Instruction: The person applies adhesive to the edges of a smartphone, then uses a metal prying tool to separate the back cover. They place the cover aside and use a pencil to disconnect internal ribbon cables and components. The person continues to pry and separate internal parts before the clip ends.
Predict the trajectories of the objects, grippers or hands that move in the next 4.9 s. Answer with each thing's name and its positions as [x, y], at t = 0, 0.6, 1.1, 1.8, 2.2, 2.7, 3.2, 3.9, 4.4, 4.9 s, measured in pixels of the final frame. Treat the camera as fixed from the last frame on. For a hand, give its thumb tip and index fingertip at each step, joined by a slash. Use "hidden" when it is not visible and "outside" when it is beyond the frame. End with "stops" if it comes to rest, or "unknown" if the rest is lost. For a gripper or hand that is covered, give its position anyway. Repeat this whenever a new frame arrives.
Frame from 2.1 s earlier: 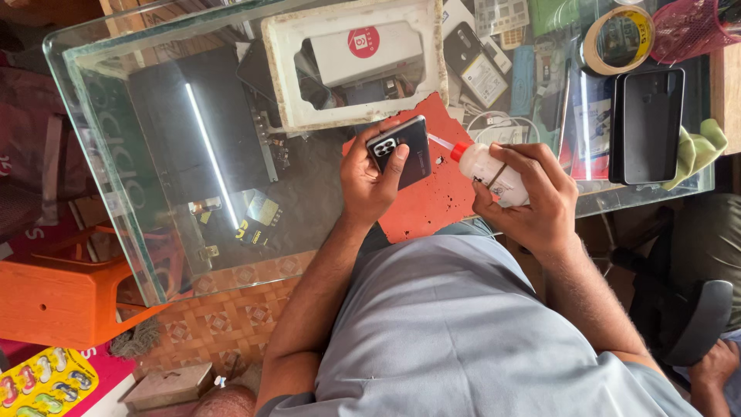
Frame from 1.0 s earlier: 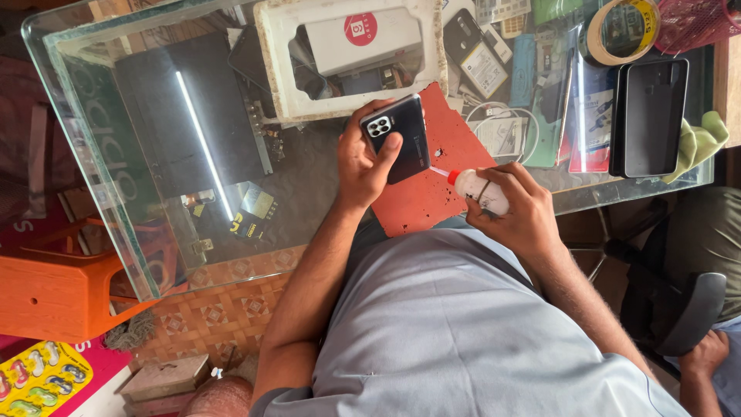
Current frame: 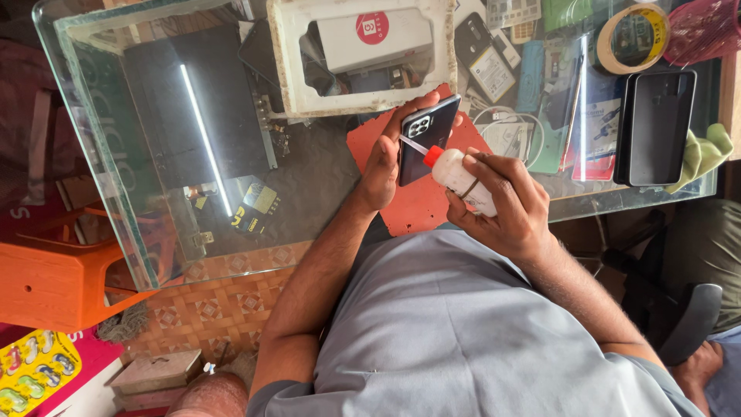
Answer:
smartphone: [426, 139] [422, 133] [408, 128] [410, 137] [408, 140] [410, 146] [409, 151] stops
black phone back cover: [426, 140] [422, 135] [410, 131] [414, 142] [412, 144] [414, 150] [415, 157] stops
white squeeze bottle with red cap: [462, 180] [448, 202] [477, 198] [664, 82] [635, 91] [625, 87] stops
thin metal prying tool: [573, 111] [573, 111] [573, 111] [573, 111] [573, 111] [556, 103] [519, 142] [558, 137] [540, 145] [540, 146]
left hand: [377, 144]/[436, 97] [372, 130]/[425, 86] [356, 112]/[404, 76] [413, 123]/[402, 95] [413, 126]/[404, 99] [416, 132]/[409, 110] [416, 133]/[410, 119] [426, 138]/[422, 126] stops
right hand: [454, 185]/[470, 157] [441, 214]/[447, 182] [469, 208]/[480, 178] [649, 99]/[717, 76] [605, 116]/[661, 102] [553, 134]/[567, 136] [525, 139]/[524, 137] [506, 128]/[512, 126] [483, 136]/[498, 133] [485, 134]/[499, 133]

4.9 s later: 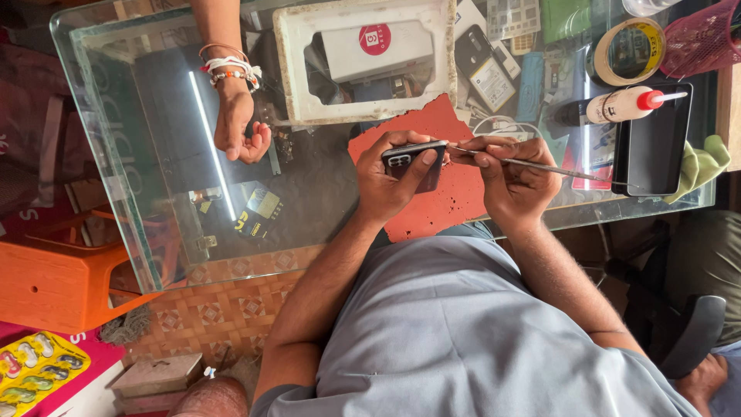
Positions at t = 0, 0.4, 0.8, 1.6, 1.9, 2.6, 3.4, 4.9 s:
smartphone: [415, 164] [413, 163] [416, 167] [410, 167] [400, 171] [390, 174] [392, 175] [382, 153]
black phone back cover: [419, 171] [416, 169] [416, 173] [409, 170] [400, 174] [390, 179] [391, 180] [381, 157]
thin metal prying tool: [537, 166] [531, 171] [535, 145] [499, 134] [483, 138] [463, 140] [470, 147] [492, 165]
left hand: [428, 153]/[424, 142] [428, 153]/[421, 146] [436, 162]/[427, 153] [393, 135]/[384, 126] [407, 146]/[377, 136] [385, 147]/[362, 149] [387, 153]/[366, 152] [353, 142]/[341, 144]
right hand: [484, 151]/[498, 151] [477, 152]/[490, 152] [477, 151]/[490, 148] [444, 142]/[451, 143] [430, 148]/[437, 148] [415, 149]/[421, 152] [423, 155]/[429, 155] [456, 160]/[463, 160]

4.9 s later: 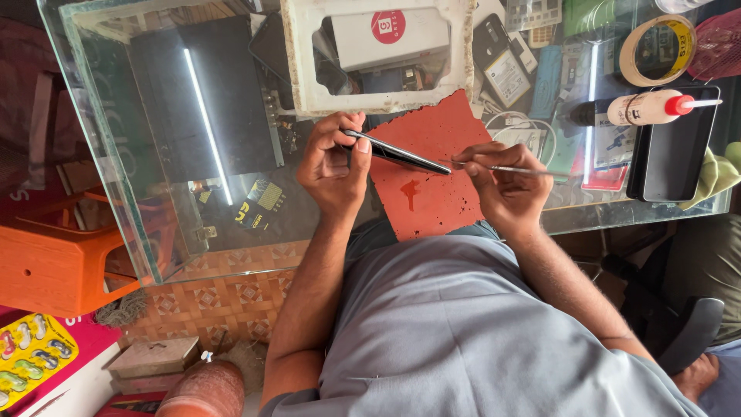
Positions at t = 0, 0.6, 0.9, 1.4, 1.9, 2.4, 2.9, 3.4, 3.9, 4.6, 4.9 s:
smartphone: [396, 152] [394, 152] [391, 154] [394, 163] [392, 164] [391, 159] [389, 160] [391, 156] [426, 153] [390, 126] [382, 117]
black phone back cover: [395, 156] [392, 156] [391, 158] [391, 165] [389, 166] [391, 162] [388, 165] [391, 168] [423, 163] [385, 144] [378, 145]
thin metal prying tool: [509, 169] [484, 170] [495, 174] [478, 183] [474, 172] [495, 183] [512, 185] [486, 181] [546, 158] [502, 152] [503, 143]
left hand: [366, 139]/[354, 141] [376, 141]/[369, 145] [381, 148]/[361, 147] [411, 168]/[375, 127] [408, 168]/[365, 133] [390, 152]/[374, 132] [368, 147]/[357, 128] [366, 153]/[365, 148] [426, 175]/[404, 165] [403, 139]/[368, 129] [375, 129]/[351, 108]
right hand: [472, 162]/[479, 162] [433, 166]/[442, 162] [439, 170]/[448, 168] [409, 177]/[424, 169] [408, 171]/[421, 166] [433, 178]/[441, 177] [470, 181]/[477, 181] [455, 182]/[458, 177] [487, 158]/[494, 158] [449, 151]/[456, 150] [452, 148]/[459, 148]

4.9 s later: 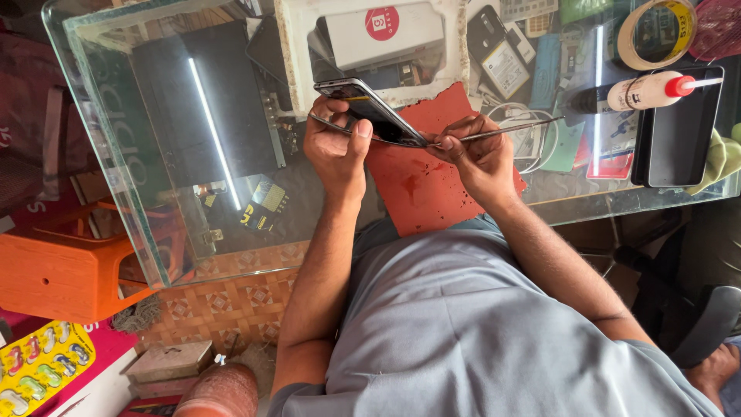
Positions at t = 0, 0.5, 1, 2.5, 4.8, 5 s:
smartphone: [373, 110] [380, 105] [391, 93] [316, 84] [411, 158] [411, 173]
black phone back cover: [370, 138] [354, 134] [418, 175] [517, 178] [512, 105] [520, 93]
thin metal prying tool: [498, 131] [490, 128] [467, 179] [556, 210] [555, 85] [555, 85]
left hand: [366, 122]/[343, 102] [378, 136]/[360, 92] [316, 146]/[374, 78] [305, 90]/[286, 62] [430, 178]/[386, 129] [440, 171]/[361, 126]
right hand: [447, 138]/[454, 138] [480, 117]/[476, 111] [451, 168]/[434, 164] [542, 197]/[540, 165] outside [494, 142]/[526, 97]

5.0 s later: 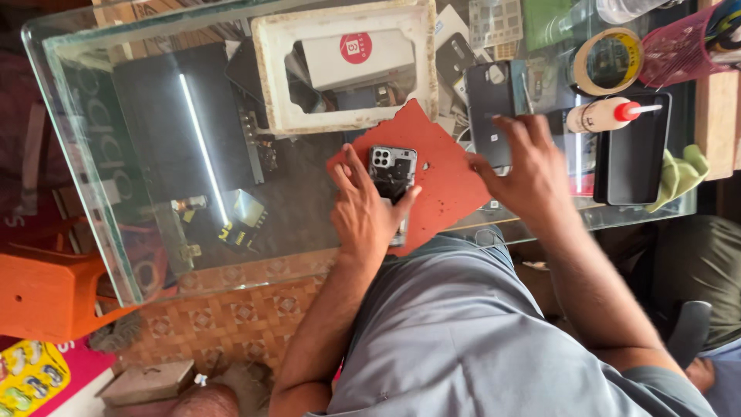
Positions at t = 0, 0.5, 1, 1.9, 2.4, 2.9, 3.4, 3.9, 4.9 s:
smartphone: [391, 189] [391, 194] [390, 197] [397, 206] [400, 206] [405, 192] [395, 188] [390, 179] [401, 180]
black phone back cover: [492, 114] [484, 110] [462, 101] [449, 105] [445, 110] [454, 119] stops
thin metal prying tool: [524, 107] [524, 107] [524, 107] [524, 107] [524, 107] [530, 108] [537, 109] [563, 123] [551, 103]
left hand: [420, 187]/[343, 143] [363, 251]/[384, 158] [384, 242]/[376, 155] [380, 232]/[406, 181] [386, 234]/[402, 180] [420, 220]/[386, 165] [404, 234]/[348, 162] [384, 212]/[364, 149] [393, 231]/[336, 170]
right hand: [469, 159]/[497, 117] [493, 157]/[489, 140] [458, 108]/[459, 106] [447, 99]/[459, 94] [467, 80]/[473, 84] [476, 73]/[478, 76] [527, 94]/[536, 97] [558, 110]/[565, 107] [535, 88]/[541, 92]

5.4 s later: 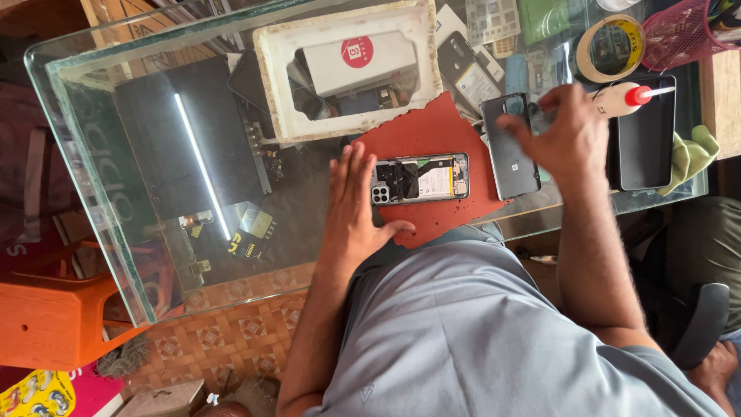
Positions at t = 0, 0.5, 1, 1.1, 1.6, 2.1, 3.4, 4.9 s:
smartphone: [419, 180] [425, 177] [426, 178] [426, 173] [426, 163] stops
black phone back cover: [511, 146] [519, 107] [521, 116] stops
orange pencil-like screwdriver: hidden hidden [500, 174] [504, 177] [498, 169] [425, 176] [405, 179] [463, 145]
left hand: [416, 227]/[368, 153] [432, 238]/[383, 154] [416, 208]/[404, 145] [422, 201]/[405, 143] [402, 197]/[373, 149] [397, 194]/[373, 151] [396, 194]/[375, 153] [404, 180]/[401, 181]
right hand: [502, 124]/[548, 101] [496, 118]/[535, 86] [526, 161]/[526, 156] [528, 168]/[538, 162] [483, 178]/[517, 150] [422, 186]/[439, 171] [417, 198]/[414, 184] [460, 158]/[484, 123]

